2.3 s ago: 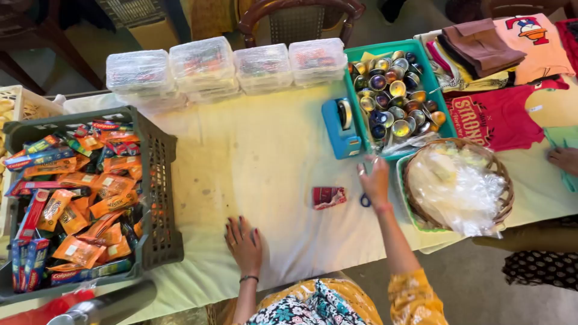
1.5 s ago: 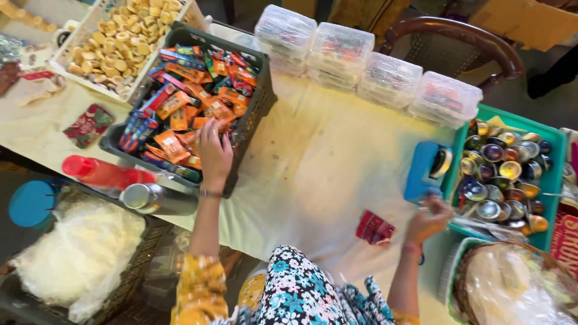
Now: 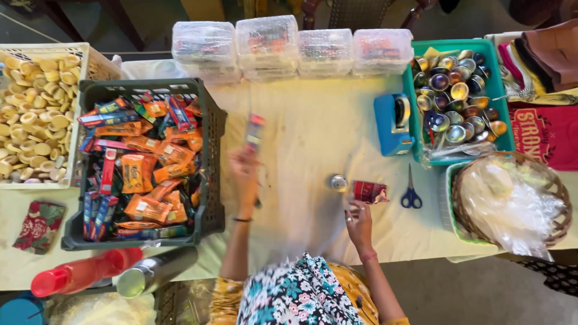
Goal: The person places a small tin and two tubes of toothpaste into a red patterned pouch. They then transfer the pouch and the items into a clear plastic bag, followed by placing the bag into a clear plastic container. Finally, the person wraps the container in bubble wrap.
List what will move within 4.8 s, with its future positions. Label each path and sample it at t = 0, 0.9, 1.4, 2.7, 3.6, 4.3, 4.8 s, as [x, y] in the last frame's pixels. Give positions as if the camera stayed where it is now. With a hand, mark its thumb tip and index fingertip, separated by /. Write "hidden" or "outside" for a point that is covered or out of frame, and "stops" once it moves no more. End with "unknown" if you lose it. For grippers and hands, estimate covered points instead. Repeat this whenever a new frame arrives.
small round metal tin: [338, 183] [341, 187] [333, 193] hidden [324, 205] [327, 198] [329, 200]
red patterned cloth pouch: [369, 192] [366, 201] [361, 183] [314, 181] [317, 182] [323, 177] [316, 186]
blue and red toothpaste pack: [254, 134] [286, 182] stops
left hand: [252, 153]/[249, 155] [341, 206]/[341, 182] [338, 188]/[336, 190] [290, 179]/[318, 164] [295, 179]/[323, 169] [304, 180]/[331, 176] [298, 184]/[321, 174]
right hand: [346, 211]/[350, 202] [363, 218]/[376, 198] [373, 200]/[373, 191] [322, 204]/[319, 196] [328, 207]/[320, 198] [335, 198]/[330, 188] [330, 209]/[324, 201]

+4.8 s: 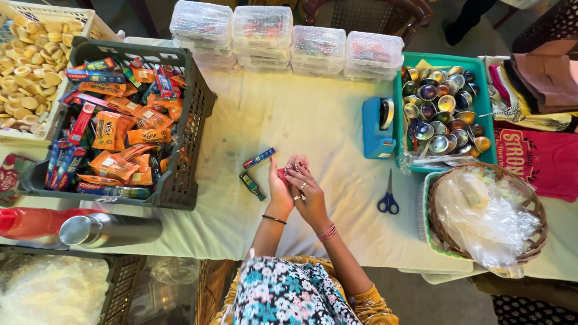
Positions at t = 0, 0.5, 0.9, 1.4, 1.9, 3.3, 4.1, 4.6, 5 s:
small round metal tin: [298, 181] [299, 184] [296, 181] [293, 177] [302, 169] [308, 175] [300, 179] [301, 185] hidden
red patterned cloth pouch: [291, 170] [291, 168] [281, 173] [292, 162] [311, 175] [316, 170] [303, 171] [296, 167] [298, 174]
left hand: [269, 160]/[294, 154] [267, 161]/[299, 156] [253, 170]/[282, 156] [267, 163]/[293, 150] [290, 165]/[294, 154] [311, 186]/[307, 163] [291, 166]/[301, 186] [302, 176]/[306, 168] [288, 170]/[301, 168]
right hand: [294, 184]/[289, 175] [299, 176]/[295, 166] [292, 185]/[284, 175] [299, 176]/[296, 163] [315, 174]/[317, 168] [322, 171]/[317, 170] [310, 182]/[307, 172] [305, 177]/[302, 167] [311, 177]/[307, 168]

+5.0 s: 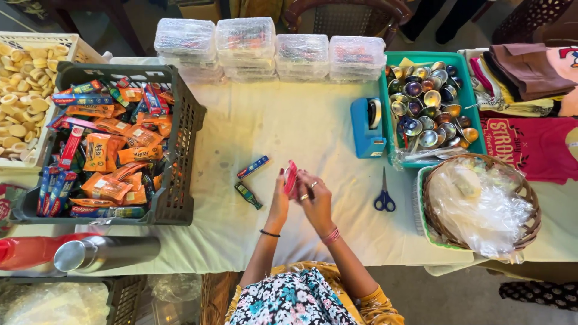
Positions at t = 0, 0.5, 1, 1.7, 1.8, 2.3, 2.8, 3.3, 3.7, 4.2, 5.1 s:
small round metal tin: hidden hidden hidden [304, 175] [306, 176] [306, 172] [299, 179] [288, 187] [299, 178] [248, 162] [271, 157]
red patterned cloth pouch: [291, 179] [293, 176] [299, 164] [312, 165] [313, 167] [315, 168] [309, 168] [293, 170] [303, 171] [329, 180] [293, 171]
blue and red toothpaste pack: [253, 167] [253, 167] [253, 167] [253, 167] [253, 167] [253, 167] [253, 167] [253, 167] [253, 167] [253, 167] [299, 160]
left hand: [282, 176]/[295, 172] [292, 177]/[297, 168] [296, 175]/[304, 175] [300, 176]/[302, 164] [306, 182]/[306, 169] [302, 179]/[298, 170] [307, 183]/[303, 175] [297, 187]/[295, 174] [308, 186]/[300, 163] [257, 164]/[244, 154] [289, 175]/[296, 169]
right hand: [304, 181]/[300, 172] [300, 181]/[297, 169] [305, 182]/[303, 168] [315, 174]/[318, 162] [318, 174]/[317, 167] [319, 174]/[317, 168] [317, 175]/[315, 170] [296, 187]/[292, 174] [309, 180]/[305, 176] [342, 171]/[339, 169] [300, 189]/[296, 174]

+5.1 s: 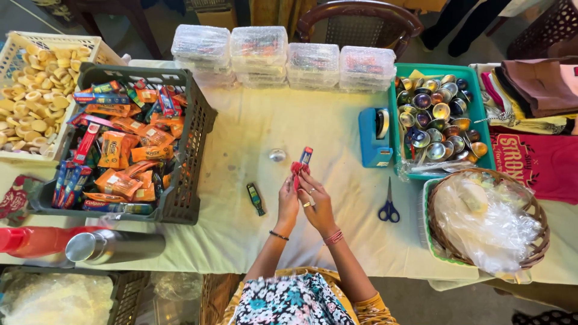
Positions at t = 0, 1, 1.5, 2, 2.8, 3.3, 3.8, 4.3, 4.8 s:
red patterned cloth pouch: [297, 173] [327, 181] [337, 182] [338, 178] [328, 179] [323, 180] [334, 179] [330, 180] [331, 184]
blue and red toothpaste pack: [303, 162] [315, 192] [325, 202] [323, 197] [318, 196] [317, 190] [321, 195] [318, 207] [322, 203]
left hand: [293, 178]/[301, 173] [316, 199]/[313, 193] [322, 204]/[321, 205] [315, 199]/[318, 207] [309, 200]/[314, 207] [314, 197]/[312, 196] [309, 211]/[317, 224] [310, 209]/[319, 225] [319, 211]/[319, 223]
right hand: [303, 191]/[300, 176] [331, 181]/[331, 173] [339, 177]/[333, 179] [342, 176]/[332, 178] [332, 181]/[319, 182] [324, 180]/[318, 183] [331, 180]/[321, 178] [336, 179]/[324, 180] [335, 180]/[323, 185]

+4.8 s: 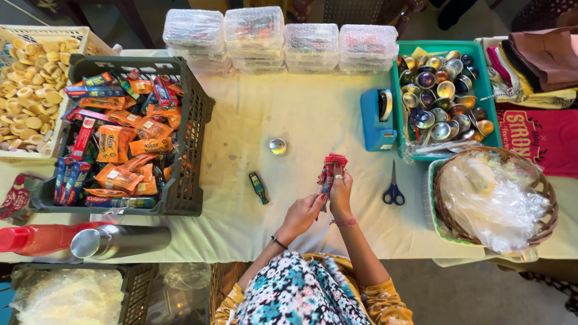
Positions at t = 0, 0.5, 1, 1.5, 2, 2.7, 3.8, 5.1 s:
red patterned cloth pouch: [333, 169] [329, 166] [333, 164] [327, 165] [307, 172] [322, 166] [303, 177] [342, 170]
blue and red toothpaste pack: [325, 188] [319, 184] [319, 190] [318, 182] [291, 172] [315, 181] [303, 166] [324, 192]
left hand: [321, 197]/[322, 209] [311, 184]/[319, 205] [310, 186]/[317, 208] [311, 186]/[310, 182] [291, 168]/[289, 159] [316, 193]/[309, 177] [306, 189]/[299, 181] [323, 202]/[318, 195]
right hand: [337, 165]/[326, 170] [331, 166]/[319, 170] [332, 164]/[323, 165] [328, 167]/[318, 170] [309, 175]/[306, 182] [323, 169]/[320, 166] [309, 178]/[314, 161] [347, 170]/[338, 168]

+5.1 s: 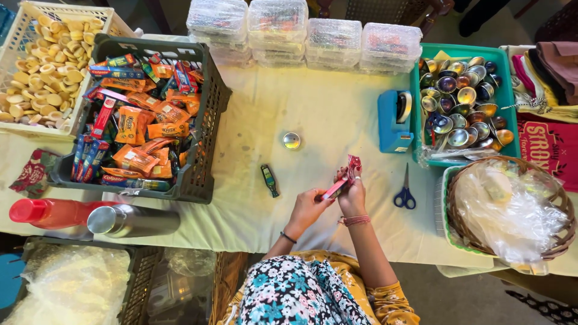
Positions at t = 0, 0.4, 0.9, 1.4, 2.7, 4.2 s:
red patterned cloth pouch: [352, 169] [352, 165] [351, 158] [314, 167] [315, 172] [333, 167]
blue and red toothpaste pack: [333, 190] [332, 190] [334, 179] [311, 163] [308, 162] [301, 173]
left hand: [331, 200]/[327, 192] [325, 204]/[320, 195] [323, 193]/[322, 187] [317, 184]/[300, 163] [318, 195]/[298, 152] [307, 169]/[306, 173]
right hand: [357, 169]/[348, 167] [358, 165]/[344, 164] [352, 164]/[339, 159] [319, 174]/[313, 173] [321, 176]/[312, 176] [337, 171]/[329, 167]

